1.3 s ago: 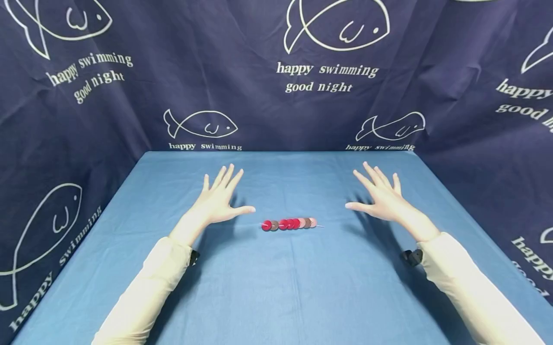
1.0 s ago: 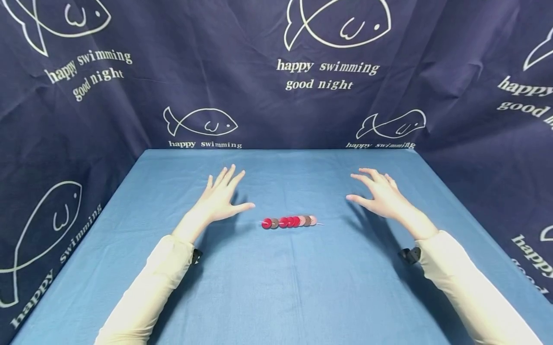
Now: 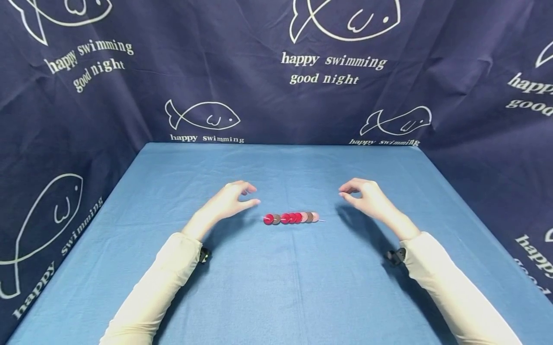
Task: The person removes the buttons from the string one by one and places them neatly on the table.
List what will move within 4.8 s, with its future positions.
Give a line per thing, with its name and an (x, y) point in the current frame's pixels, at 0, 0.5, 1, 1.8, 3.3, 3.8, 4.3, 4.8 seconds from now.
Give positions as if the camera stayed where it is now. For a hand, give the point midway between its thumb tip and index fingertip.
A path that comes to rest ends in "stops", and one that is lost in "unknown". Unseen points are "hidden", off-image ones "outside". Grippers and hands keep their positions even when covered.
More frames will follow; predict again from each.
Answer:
left hand: (263, 198) (265, 205) (266, 213) (267, 221) (265, 218) stops
right hand: (347, 193) (336, 197) (331, 199) (325, 205) (318, 220) stops

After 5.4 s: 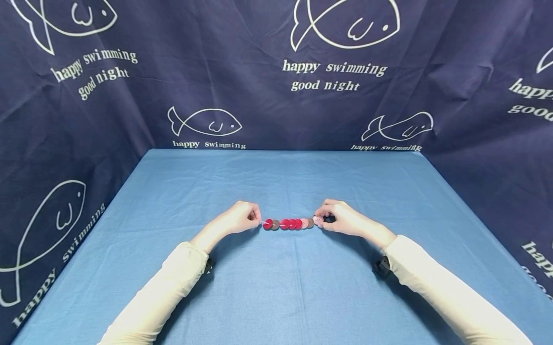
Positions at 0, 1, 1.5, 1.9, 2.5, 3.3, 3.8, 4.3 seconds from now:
pink button: (318, 220) (323, 219) (326, 220) (327, 219) (331, 220) stops
right hand: (322, 222) (327, 220) (330, 220) (332, 220) (334, 220) (339, 221) stops

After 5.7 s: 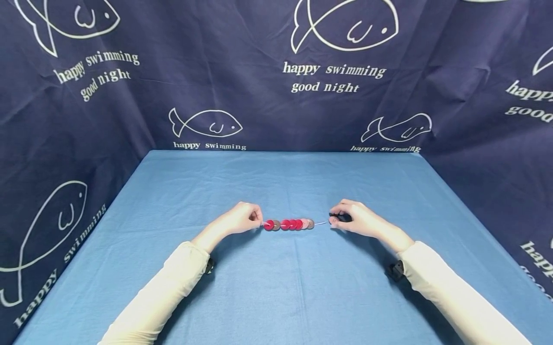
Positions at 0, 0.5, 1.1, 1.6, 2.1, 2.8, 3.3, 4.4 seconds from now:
right hand: (337, 219) (331, 215) (323, 217) (317, 218) (312, 221) (312, 227) (311, 228) (314, 225)

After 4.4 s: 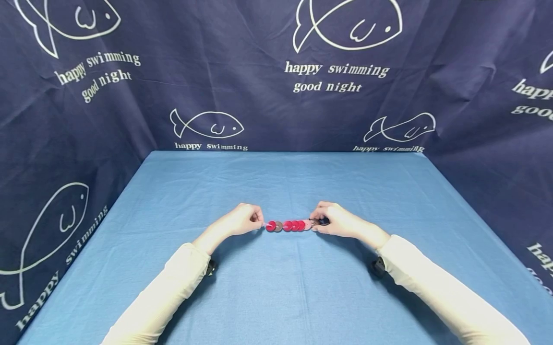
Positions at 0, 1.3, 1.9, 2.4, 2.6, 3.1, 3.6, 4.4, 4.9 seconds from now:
brown button: (315, 223) (319, 222) (322, 222) (324, 222) (325, 222) (327, 222) (329, 220) (333, 220) (336, 220)
right hand: (317, 226) (323, 223) (325, 223) (328, 224) (328, 225) (330, 224) (333, 223) (338, 222) (340, 221)

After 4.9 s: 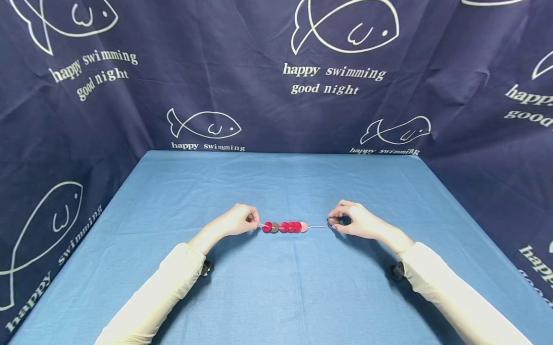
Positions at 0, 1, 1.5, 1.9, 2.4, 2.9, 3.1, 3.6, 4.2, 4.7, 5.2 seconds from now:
brown button: (333, 221) (340, 220) (344, 221) (345, 222) (345, 223) (343, 223) (343, 222) (344, 221) hidden hidden hidden
right hand: (337, 222) (346, 221) (349, 222) (350, 223) (349, 225) (348, 224) (347, 223) (347, 220) (338, 216) (328, 216) unknown

